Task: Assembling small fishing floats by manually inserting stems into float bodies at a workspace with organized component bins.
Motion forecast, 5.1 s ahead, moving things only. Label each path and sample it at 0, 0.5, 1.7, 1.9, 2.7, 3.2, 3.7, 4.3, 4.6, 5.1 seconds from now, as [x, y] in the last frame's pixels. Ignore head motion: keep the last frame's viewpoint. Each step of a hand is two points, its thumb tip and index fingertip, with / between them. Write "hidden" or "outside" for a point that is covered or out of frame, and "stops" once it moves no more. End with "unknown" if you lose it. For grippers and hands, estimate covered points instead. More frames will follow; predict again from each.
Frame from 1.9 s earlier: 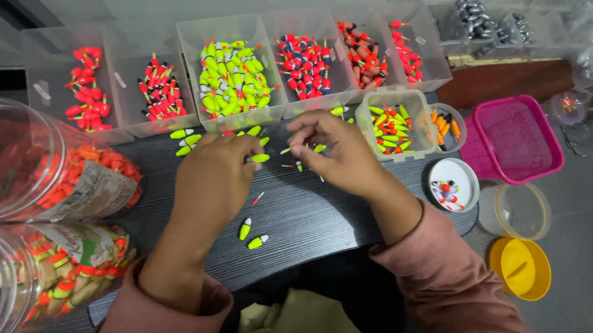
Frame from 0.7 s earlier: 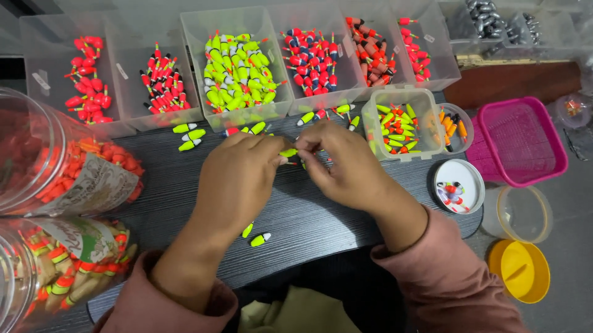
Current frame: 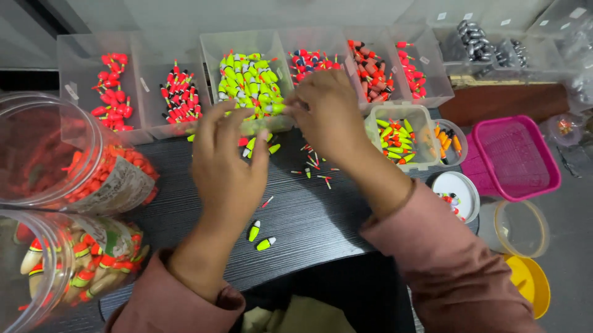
yellow and white float: hidden hidden [249, 118] [256, 123] [295, 145] [287, 145] [291, 138] [284, 120] [273, 107] hidden
left hand: [262, 132]/[251, 114] [240, 126]/[231, 110] [248, 123]/[255, 106] [256, 126]/[263, 108] [293, 148]/[296, 134] [290, 151]/[283, 134] [280, 137]/[282, 128] [267, 129]/[260, 118] [235, 120]/[236, 111] [240, 124]/[244, 115]
right hand: [285, 108]/[291, 103] [302, 87]/[293, 84] [312, 149]/[310, 143] [311, 153]/[310, 149] [309, 140]/[305, 131] [299, 144]/[298, 140] [304, 136]/[301, 131] [299, 123]/[299, 117] [289, 107]/[291, 102] [327, 147]/[325, 142]

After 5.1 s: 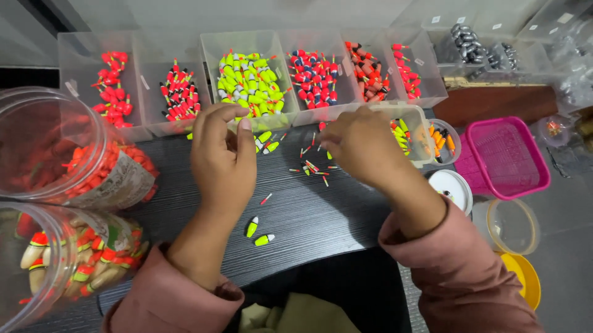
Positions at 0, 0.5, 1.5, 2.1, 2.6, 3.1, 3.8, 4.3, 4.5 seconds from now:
yellow and white float: hidden hidden [283, 137] [293, 149] [295, 150] [300, 156] [303, 148] hidden hidden
thin float stem: hidden hidden [309, 166] [309, 153] [306, 150] hidden hidden hidden hidden
left hand: [240, 120]/[244, 111] [279, 157]/[280, 145] [285, 145]/[285, 131] [292, 154]/[294, 140] [293, 154]/[295, 144] [296, 159]/[299, 153] [297, 149]/[299, 147] [206, 149]/[186, 135] [198, 156]/[192, 145]
right hand: [324, 144]/[322, 140] [312, 156]/[316, 149] [313, 172]/[315, 166] [314, 159]/[313, 153] [312, 151]/[308, 148] [310, 154]/[308, 153] [309, 142]/[310, 153] [291, 98]/[292, 95] [279, 100]/[283, 87]

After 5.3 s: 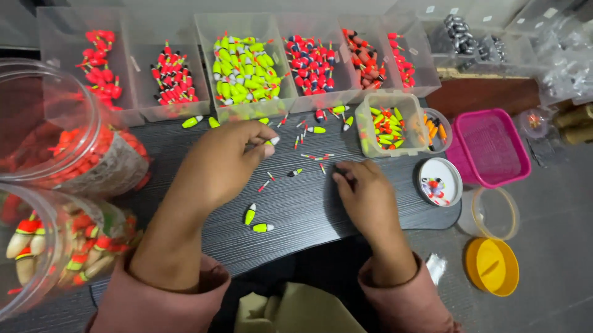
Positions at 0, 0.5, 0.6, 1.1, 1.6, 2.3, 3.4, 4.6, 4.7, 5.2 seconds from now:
yellow and white float: [272, 142] [297, 147] [297, 144] [299, 143] [299, 141] [304, 144] hidden hidden hidden hidden
left hand: [264, 148]/[273, 139] [294, 157]/[303, 142] [298, 147]/[303, 132] [294, 143]/[293, 134] [297, 148]/[293, 137] [296, 145]/[301, 140] [200, 101]/[200, 89] [299, 99]/[301, 91] [308, 108]/[304, 95] [313, 92]/[304, 84]
right hand: [337, 177]/[339, 166] [311, 150]/[310, 143] [314, 147]/[314, 142] [313, 149]/[312, 145] [312, 147]/[312, 143] [313, 145]/[312, 142] [288, 81]/[291, 84] [319, 157]/[312, 144] [317, 165]/[312, 152] [295, 143]/[315, 108]

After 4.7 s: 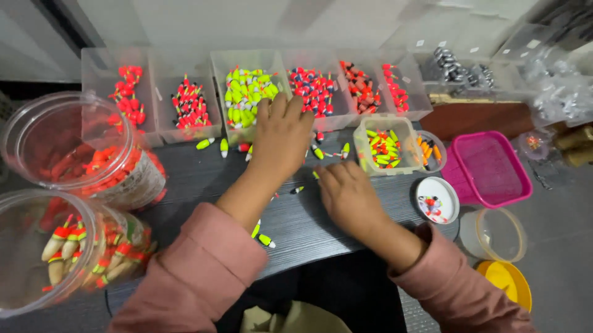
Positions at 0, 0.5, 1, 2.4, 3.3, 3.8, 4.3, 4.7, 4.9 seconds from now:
yellow and white float: hidden hidden hidden [308, 200] [283, 167] [285, 169] stops
left hand: [310, 132]/[307, 120] [315, 117]/[307, 111] [315, 121]/[309, 115] [305, 207]/[309, 193] [280, 172]/[286, 163] [280, 172]/[287, 165] [283, 174]/[285, 166] [283, 177]/[286, 167] [287, 177]/[285, 158]
right hand: [319, 183]/[315, 171] [299, 163]/[317, 132] [307, 199]/[311, 162] [305, 205]/[306, 197] [308, 162]/[309, 156] [301, 170]/[298, 168] [297, 173]/[296, 167] stops

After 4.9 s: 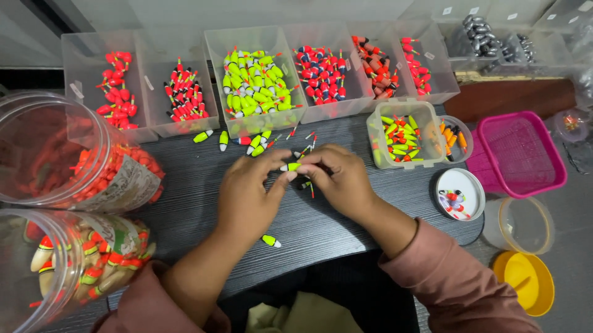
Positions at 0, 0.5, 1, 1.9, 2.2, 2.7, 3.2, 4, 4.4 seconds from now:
yellow and white float: hidden hidden [311, 179] [304, 184] [270, 153] [256, 145] [263, 148] [264, 146] [278, 154]
thin float stem: hidden hidden hidden hidden hidden [301, 148] [301, 169] [295, 148] [294, 151]
left hand: [291, 175]/[288, 154] [287, 175]/[290, 169] [253, 154]/[252, 134] [299, 188]/[301, 174] [266, 160]/[264, 156] [252, 154]/[252, 144] [258, 159]/[259, 146] [260, 156]/[262, 145] [271, 156]/[282, 159]
right hand: [299, 165]/[300, 162] [300, 176]/[301, 165] [287, 88]/[284, 88] [308, 190]/[308, 178] [304, 145]/[299, 138] [304, 153]/[306, 149] [302, 174]/[289, 159] [302, 153]/[299, 142] [303, 145]/[298, 139]

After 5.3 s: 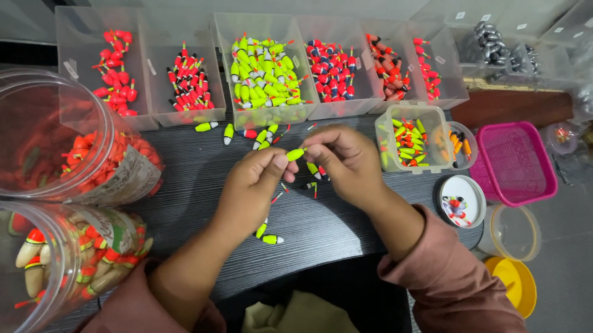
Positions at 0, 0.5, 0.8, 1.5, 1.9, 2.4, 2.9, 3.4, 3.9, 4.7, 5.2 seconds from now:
yellow and white float: [295, 154] [289, 151] [304, 116] hidden hidden hidden hidden hidden hidden hidden hidden
red and white float: [249, 133] [249, 133] [249, 133] [249, 133] [249, 133] [246, 136] [251, 138] [268, 153] stops
left hand: [282, 155]/[298, 170] [286, 155]/[287, 145] [261, 146]/[262, 125] [268, 167]/[274, 140] [239, 154]/[237, 128] [304, 170]/[298, 137] [321, 187]/[307, 151] [277, 161]/[236, 134] [284, 174]/[256, 144] [257, 145]/[256, 118] [257, 122]/[259, 111]
right hand: [312, 147]/[306, 142] [302, 149]/[302, 141] [317, 119]/[318, 115] [281, 161]/[279, 134] [295, 145]/[287, 130] [331, 106]/[321, 101] [327, 105]/[319, 101] [325, 117]/[322, 108] [327, 121]/[324, 117] [331, 120]/[324, 107] [328, 143]/[323, 133]

